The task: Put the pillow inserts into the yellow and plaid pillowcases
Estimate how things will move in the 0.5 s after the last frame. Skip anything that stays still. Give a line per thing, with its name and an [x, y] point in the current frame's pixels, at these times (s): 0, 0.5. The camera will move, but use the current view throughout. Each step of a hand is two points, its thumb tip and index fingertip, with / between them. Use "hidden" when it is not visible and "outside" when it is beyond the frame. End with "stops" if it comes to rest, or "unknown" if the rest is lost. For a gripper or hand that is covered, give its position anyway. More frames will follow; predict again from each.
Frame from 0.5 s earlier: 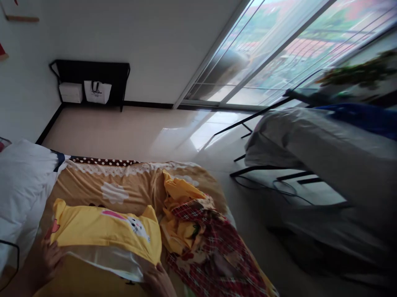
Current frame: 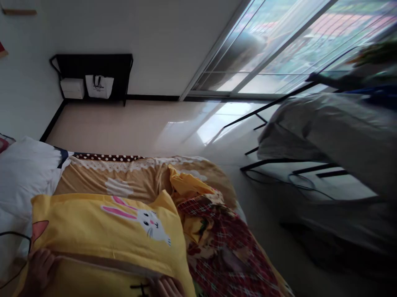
white pillow insert: [107, 264] [106, 251]
left hand: [56, 257]/[60, 258] [70, 247]/[70, 253]

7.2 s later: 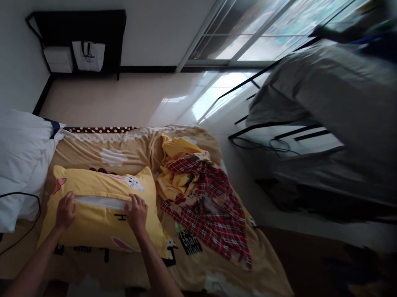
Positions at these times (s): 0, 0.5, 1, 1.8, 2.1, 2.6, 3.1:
yellow bunny pillowcase: [101, 210] [103, 208] [101, 198] [106, 188] [99, 193] [103, 187] [106, 184]
white pillow insert: [101, 203] [103, 205] [100, 207] [103, 192] [98, 198] [104, 194] [93, 191]
left hand: [73, 202]/[73, 193] [58, 198]/[64, 186] [58, 196]/[63, 190] [60, 188]/[67, 180] [54, 189]/[60, 181] [91, 195]/[94, 192] [136, 185]/[141, 181]
right hand: [130, 204]/[131, 196] [154, 209]/[147, 194] [153, 207]/[139, 197] [149, 193]/[139, 189] [147, 203]/[135, 192] [138, 188]/[133, 183] [146, 173]/[143, 174]

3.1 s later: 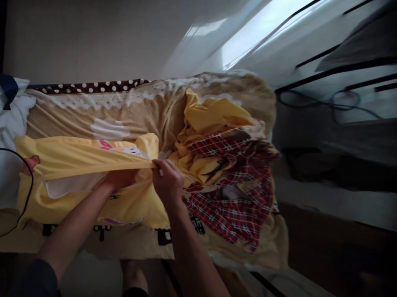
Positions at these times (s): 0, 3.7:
yellow bunny pillowcase: [92, 177] [104, 174]
right hand: [152, 165]/[146, 165] [169, 169]/[164, 161]

